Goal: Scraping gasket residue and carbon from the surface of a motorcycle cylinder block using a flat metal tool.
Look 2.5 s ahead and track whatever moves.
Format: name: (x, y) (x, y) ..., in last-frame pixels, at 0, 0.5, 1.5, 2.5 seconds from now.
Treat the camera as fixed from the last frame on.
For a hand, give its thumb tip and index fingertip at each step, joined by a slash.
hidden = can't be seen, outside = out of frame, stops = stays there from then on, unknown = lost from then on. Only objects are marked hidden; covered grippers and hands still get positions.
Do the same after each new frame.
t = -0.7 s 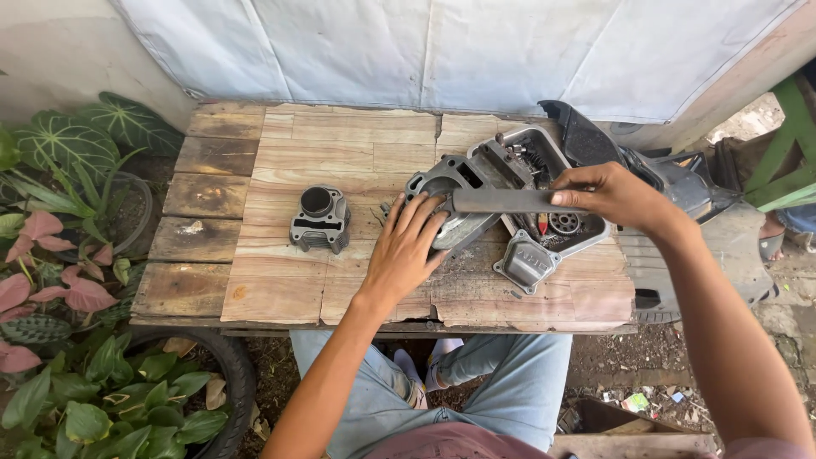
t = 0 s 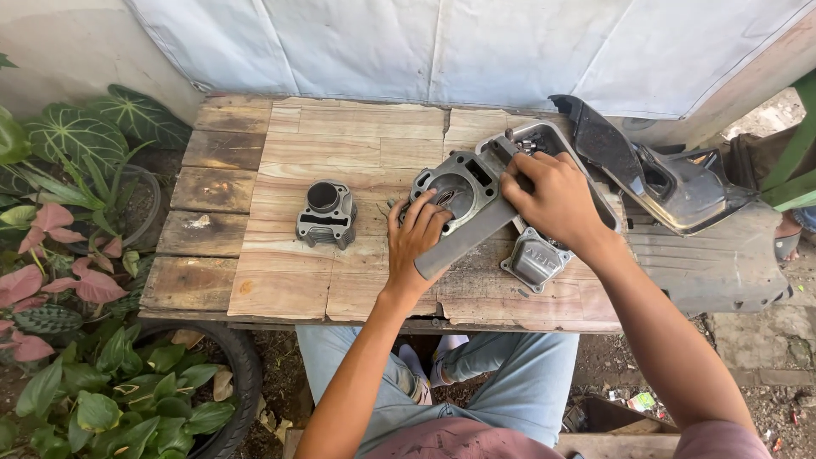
long flat metal scraping tool: (478, 226) (518, 195) (497, 206) (537, 180)
left hand: (456, 234)/(450, 218) (463, 245)/(453, 219) (466, 255)/(460, 229) (460, 253)/(435, 230)
right hand: (500, 182)/(513, 183) (544, 143)/(567, 143) (526, 149)/(543, 152) (430, 262)/(438, 208)

